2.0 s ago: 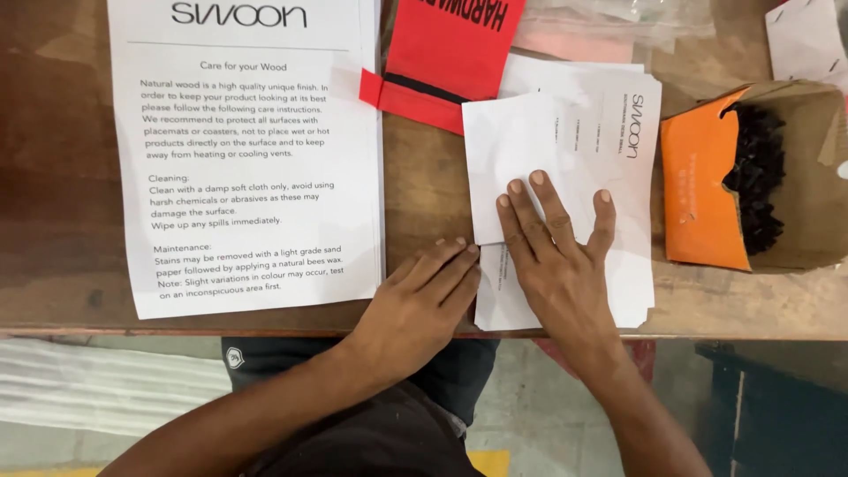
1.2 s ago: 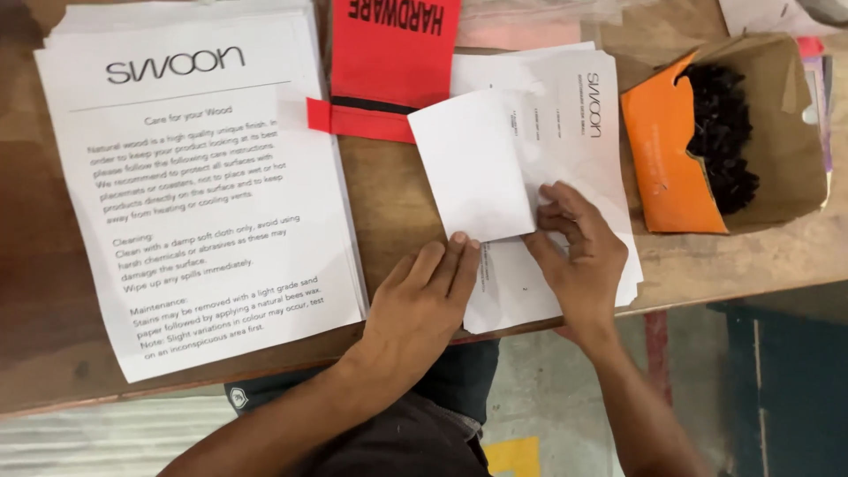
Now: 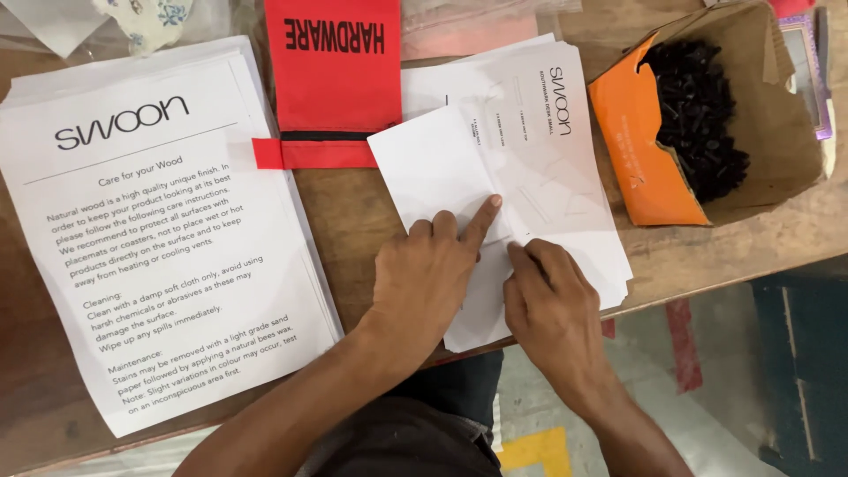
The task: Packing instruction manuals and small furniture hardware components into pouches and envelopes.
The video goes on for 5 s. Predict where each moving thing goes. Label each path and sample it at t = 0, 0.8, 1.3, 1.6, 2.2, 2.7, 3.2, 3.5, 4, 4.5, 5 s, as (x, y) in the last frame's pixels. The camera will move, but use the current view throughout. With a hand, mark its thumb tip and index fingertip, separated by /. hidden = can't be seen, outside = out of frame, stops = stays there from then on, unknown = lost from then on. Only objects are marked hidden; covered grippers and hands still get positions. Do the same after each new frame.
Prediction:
folded white instruction sheets: (439, 179) (437, 187) (450, 187) (457, 175) (533, 149) (501, 140) (536, 165) (642, 264) (525, 290) (516, 302) (521, 295)
red HARDWARE pouch: (334, 77) (334, 77) (334, 77) (334, 77) (347, 53) (384, 132) (445, 193) (448, 186) (448, 178) (465, 167) (530, 181)
left hand: (463, 253)/(491, 198) (441, 283)/(470, 230) (449, 286)/(478, 232) (458, 286)/(466, 249) (393, 130)/(400, 127) (465, 195)/(469, 187) (478, 270)/(470, 226) (478, 247)/(468, 242) (482, 251)/(481, 241) (517, 222)/(523, 214) (494, 278)/(528, 250)
right hand: (517, 276)/(513, 246) (507, 165)/(461, 106) (532, 278)/(526, 232) (499, 219)/(506, 225) (547, 196)/(531, 174) (512, 176)/(500, 195) (533, 207)/(534, 210) (630, 314)/(714, 275) (543, 323)/(549, 286) (528, 328)/(520, 297) (539, 312)/(539, 302)

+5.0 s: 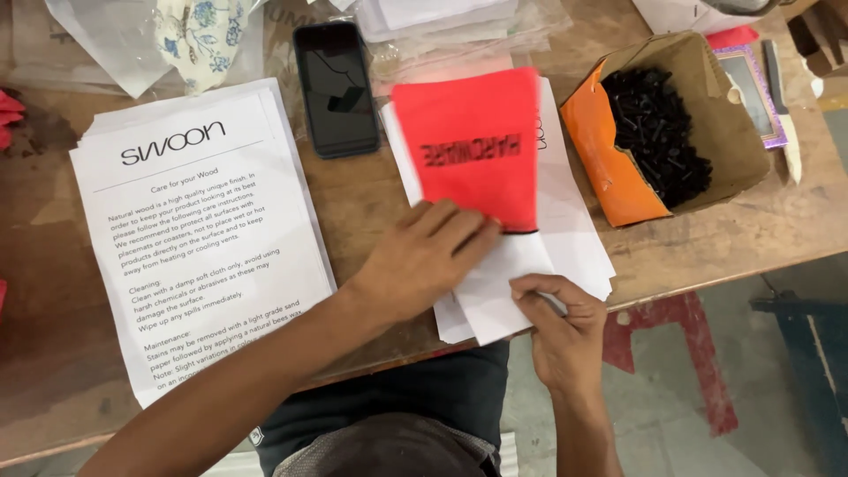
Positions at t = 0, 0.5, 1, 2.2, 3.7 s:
red HARDWARE pouch: (470, 156) (459, 163) (438, 185) (394, 237) (328, 232)
left hand: (466, 254)/(490, 224) (459, 261)/(475, 231) (457, 281)/(477, 250) (453, 309)/(462, 290) (367, 334)/(371, 284)
right hand: (522, 294)/(520, 284) (512, 304)/(550, 244) (513, 295)/(510, 264) (476, 291)/(483, 249) (408, 292)/(409, 272)

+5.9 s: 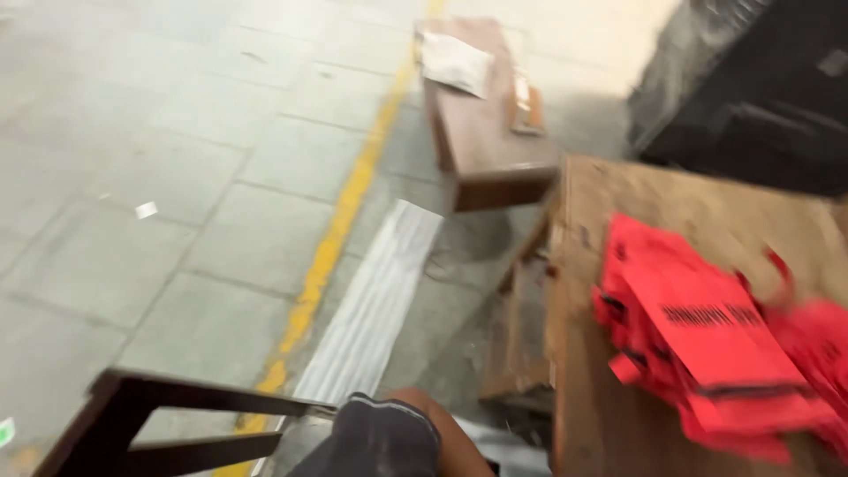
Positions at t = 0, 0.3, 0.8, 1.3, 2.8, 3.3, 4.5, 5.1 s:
red HARDWARE pouch: hidden hidden (822, 452) (716, 297) hidden hidden (757, 323) (757, 323)

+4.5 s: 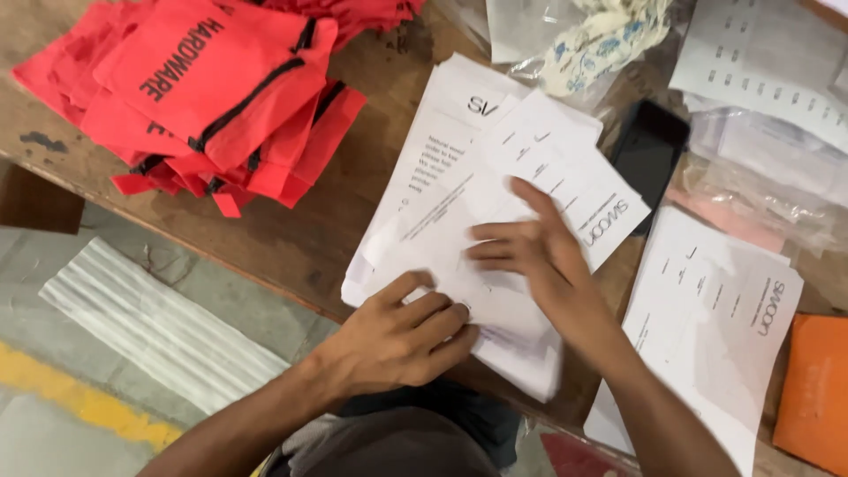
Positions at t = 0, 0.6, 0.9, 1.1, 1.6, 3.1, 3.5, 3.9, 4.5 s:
Swoon assembly instruction sheet: (510, 212) (593, 166) (608, 163) (598, 166) (558, 167) (493, 142) (509, 120) (517, 113) (505, 190)
Swoon wood care sheet: (431, 166) (577, 316) (489, 216) (420, 138) hidden hidden hidden hidden hidden
left hand: (450, 340)/(470, 325) (573, 360)/(598, 264) (465, 178)/(374, 74) (433, 177)/(399, 124) (397, 179)/(362, 168) (346, 144)/(316, 154) (342, 138)/(308, 125) (356, 104)/(324, 77) (375, 151)/(364, 121)
right hand: (530, 229)/(521, 195) (630, 267)/(652, 246) (706, 216)/(764, 166) (677, 185)/(705, 157) (618, 202)/(632, 176) (595, 160)/(598, 139) (579, 168)/(589, 128) (635, 151)/(659, 119) (614, 208)/(625, 177)

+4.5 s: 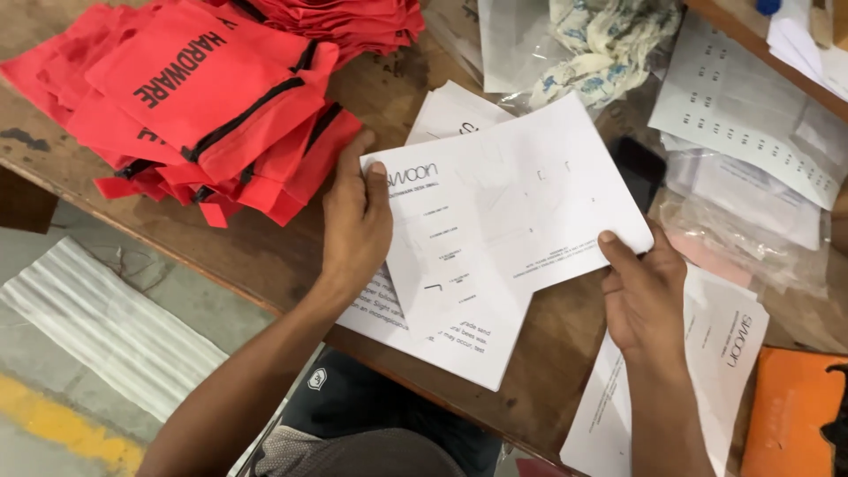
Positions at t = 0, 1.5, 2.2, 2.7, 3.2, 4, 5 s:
Swoon assembly instruction sheet: (504, 212) (446, 241) (444, 256) (447, 258) (448, 246) (431, 215) (425, 216)
left hand: (378, 167)/(368, 138) (383, 185)/(391, 167) (383, 206)/(405, 176) (383, 211)/(405, 185) (374, 210)/(406, 175) (446, 328)/(446, 281) (439, 310)/(453, 275)
right hand: (609, 236)/(620, 206) (433, 348)/(417, 300) (426, 224)/(446, 166) (449, 231)/(473, 182) (539, 325)/(544, 303) (506, 241)/(508, 240) (502, 266)/(459, 238)

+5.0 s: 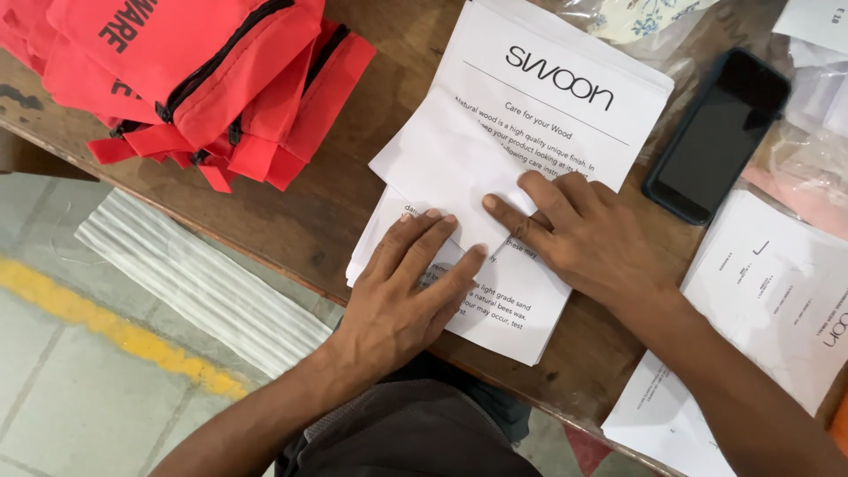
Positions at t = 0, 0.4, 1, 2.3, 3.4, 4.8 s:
Swoon assembly instruction sheet: (448, 172) (447, 171) (463, 164) (472, 202) (475, 183) (705, 230)
red HARDWARE pouch: hidden hidden hidden hidden outside (474, 150)
left hand: (463, 287)/(479, 250) (467, 281)/(480, 251) (484, 229)/(546, 182) (445, 157)/(402, 89) (434, 154)/(434, 146) (567, 201)/(569, 182)
right hand: (541, 228)/(490, 198) (535, 233)/(490, 197) (562, 230)/(565, 213) (523, 218)/(533, 177) outside (723, 261)/(713, 238)

